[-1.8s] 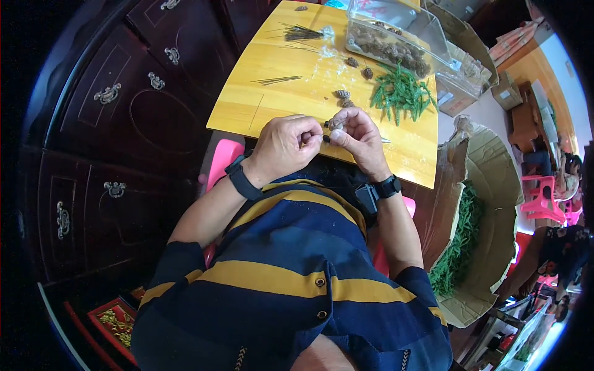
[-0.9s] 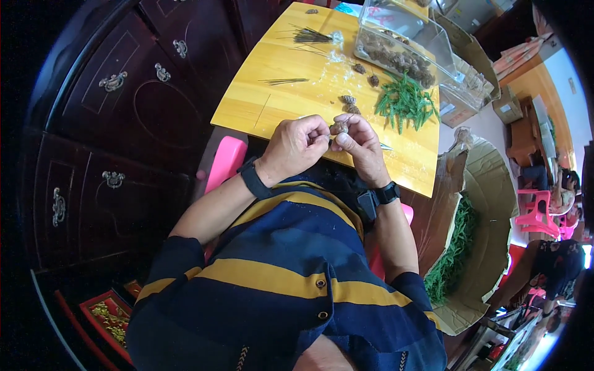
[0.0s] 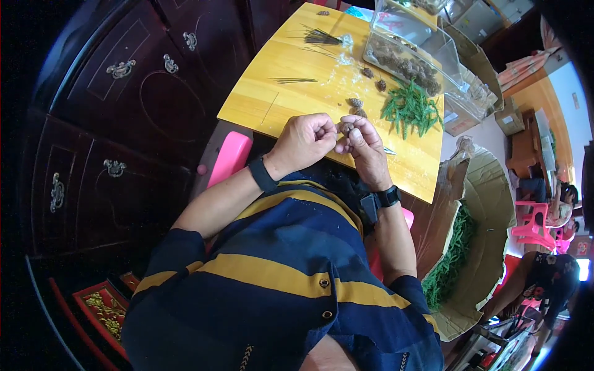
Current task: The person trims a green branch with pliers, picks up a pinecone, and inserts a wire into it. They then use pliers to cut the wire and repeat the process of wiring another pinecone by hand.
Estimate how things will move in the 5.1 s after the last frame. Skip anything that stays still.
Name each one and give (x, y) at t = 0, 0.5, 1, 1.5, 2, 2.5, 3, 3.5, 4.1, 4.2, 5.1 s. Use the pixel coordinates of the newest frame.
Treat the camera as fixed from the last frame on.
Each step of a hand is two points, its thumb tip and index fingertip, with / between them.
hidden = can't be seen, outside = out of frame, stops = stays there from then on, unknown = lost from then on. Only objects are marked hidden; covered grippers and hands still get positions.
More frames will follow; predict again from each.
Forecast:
small brown pinecone: (346, 128) (347, 132) (346, 135) (344, 138) (344, 140) (343, 146) (338, 148) (339, 144) (340, 145) (339, 146) (344, 145)
thin dark wire: (338, 135) (338, 133) (337, 131) (350, 128) (350, 128) (345, 131) (339, 133) (338, 131) stops
left hand: (333, 135)/(331, 138) (334, 135)/(333, 137) (333, 135)/(330, 136) (334, 136)/(331, 135) (330, 133)/(327, 130) (335, 135)/(342, 121) (337, 135)/(340, 136) (337, 128)/(337, 130) (339, 132)/(339, 134) (339, 132)/(338, 134) (336, 122)/(338, 124)
right hand: (352, 131)/(344, 120) (359, 127)/(346, 123) (355, 130)/(342, 126) (350, 131)/(337, 129) (352, 133)/(338, 133) (351, 137)/(336, 139) (346, 140)/(332, 144) (345, 136)/(332, 140) (348, 132)/(335, 136) (348, 131)/(335, 136) (348, 135)/(339, 139)

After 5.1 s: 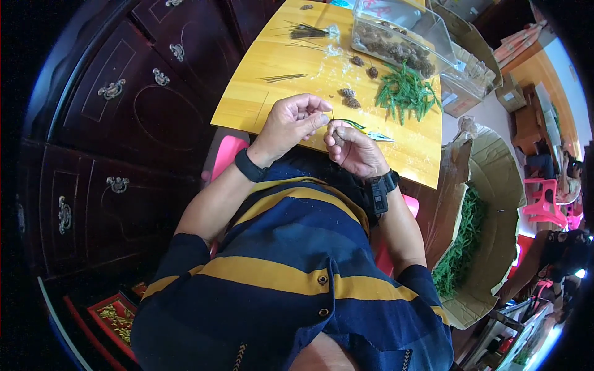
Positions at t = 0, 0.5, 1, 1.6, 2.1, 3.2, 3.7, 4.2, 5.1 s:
small brown pinecone: (339, 137) (339, 128) (377, 111) (392, 109) (385, 111) (363, 118) (357, 119) stops
yellow and black needle-nose pliers: (362, 132) (362, 132) (362, 132) (363, 138) (330, 117) (324, 116) (322, 115) (322, 118) (320, 122)
thin dark wire: (333, 121) (338, 114) (379, 99) hidden hidden (367, 108) (360, 103) (363, 104) (348, 112)
left hand: (326, 115)/(329, 117) (322, 120)/(321, 121) (339, 123)/(336, 110) (353, 148)/(347, 138) (309, 132)/(319, 117) (297, 125)/(313, 107) (295, 125)/(311, 107) (295, 126)/(308, 112) (303, 130)/(305, 119)
right hand: (342, 127)/(333, 132) (347, 122)/(337, 122) (383, 112)/(374, 102) (404, 108)/(394, 97) (396, 111)/(387, 102) (370, 111)/(364, 109) (365, 117)/(355, 112) (370, 116)/(360, 117) (364, 114)/(349, 120)

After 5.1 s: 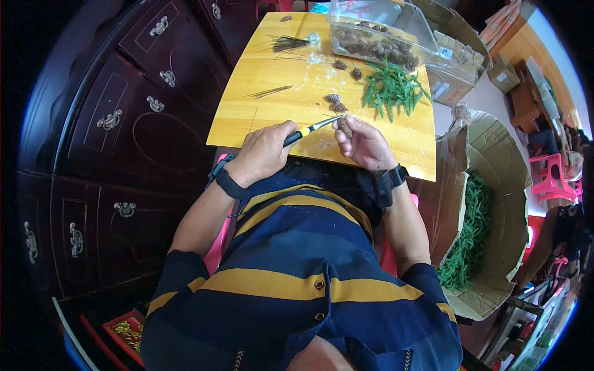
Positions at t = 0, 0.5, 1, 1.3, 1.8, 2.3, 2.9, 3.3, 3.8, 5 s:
small brown pinecone: (344, 126) (344, 127) (364, 121) (369, 116) (369, 76) (351, 82) (331, 90) stops
small brown pinecone: (338, 107) (338, 107) (338, 107) (338, 107) (338, 107) (338, 107) (344, 109) (348, 111) (351, 109) (353, 95)
yellow and black needle-nose pliers: (306, 131) (307, 131) (317, 117) (320, 131) (343, 135) stops
thin dark wire: (334, 117) (335, 117) (360, 107) hidden hidden hidden (318, 87) stops
thin dark wire: (253, 119) (253, 119) (253, 119) (253, 119) (253, 119) (253, 119) (246, 129) (220, 138) (209, 130) hidden
left hand: (293, 141)/(294, 130) (293, 140)/(296, 131) (308, 131)/(310, 117) (308, 142)/(310, 123) (335, 149)/(335, 126) (256, 129)/(250, 115) (240, 135)/(222, 110) (218, 136)/(216, 133) (207, 131)/(209, 132) (337, 103)/(337, 97)
right hand: (350, 117)/(336, 125) (347, 117)/(336, 128) (370, 110)/(354, 120) (381, 108)/(364, 110) (356, 77)/(360, 72) (349, 79)/(353, 69) (337, 115)/(341, 101) (343, 119)/(343, 107) (348, 116)/(347, 109) (346, 110)/(346, 98)

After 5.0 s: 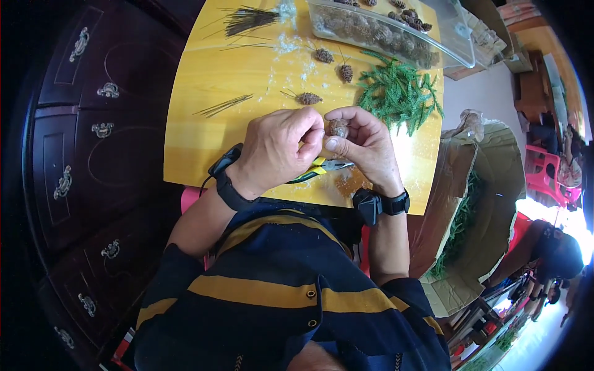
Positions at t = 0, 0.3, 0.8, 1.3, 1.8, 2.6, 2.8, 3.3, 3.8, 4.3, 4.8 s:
small brown pinecone: (338, 128) (338, 126) (343, 124) (347, 127) (353, 132) (357, 135) (357, 137) (346, 136) (351, 149) (340, 148) (337, 134)
thin dark wire: hidden hidden hidden (336, 130) (341, 129) (345, 129) (346, 131) (337, 126) (340, 136) (335, 136) (346, 111)
left hand: (314, 133)/(314, 132) (319, 127)/(317, 127) (324, 123)/(325, 121) (327, 126)/(326, 127) (334, 131)/(332, 132) (336, 135)/(333, 134) (330, 133)/(330, 135) (322, 131)/(322, 134) (328, 134)/(324, 133) (321, 136)/(319, 134) (316, 133)/(312, 132)
right hand: (326, 144)/(327, 118) (327, 141)/(330, 118) (351, 121)/(335, 109) (363, 119)/(346, 105) (368, 120)/(354, 116) (370, 120)/(357, 120) (372, 122)/(360, 121) (359, 120)/(350, 122) (364, 129)/(355, 132) (354, 129)/(342, 133) (347, 123)/(334, 123)

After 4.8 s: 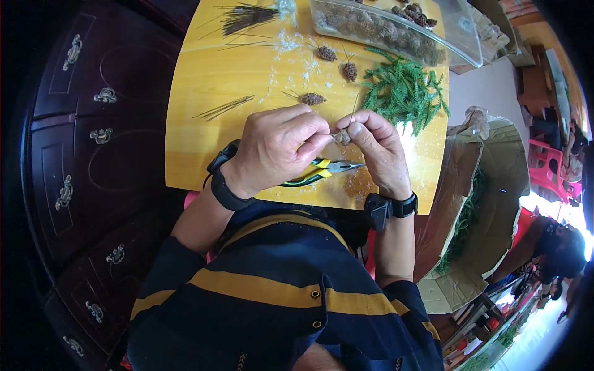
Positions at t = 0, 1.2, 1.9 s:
small brown pinecone: (343, 137) (356, 132) (354, 136)
thin dark wire: (352, 113) (343, 135) (340, 138)
right hand: (353, 125)/(339, 124) (369, 117)/(356, 117) (369, 120)/(355, 123)

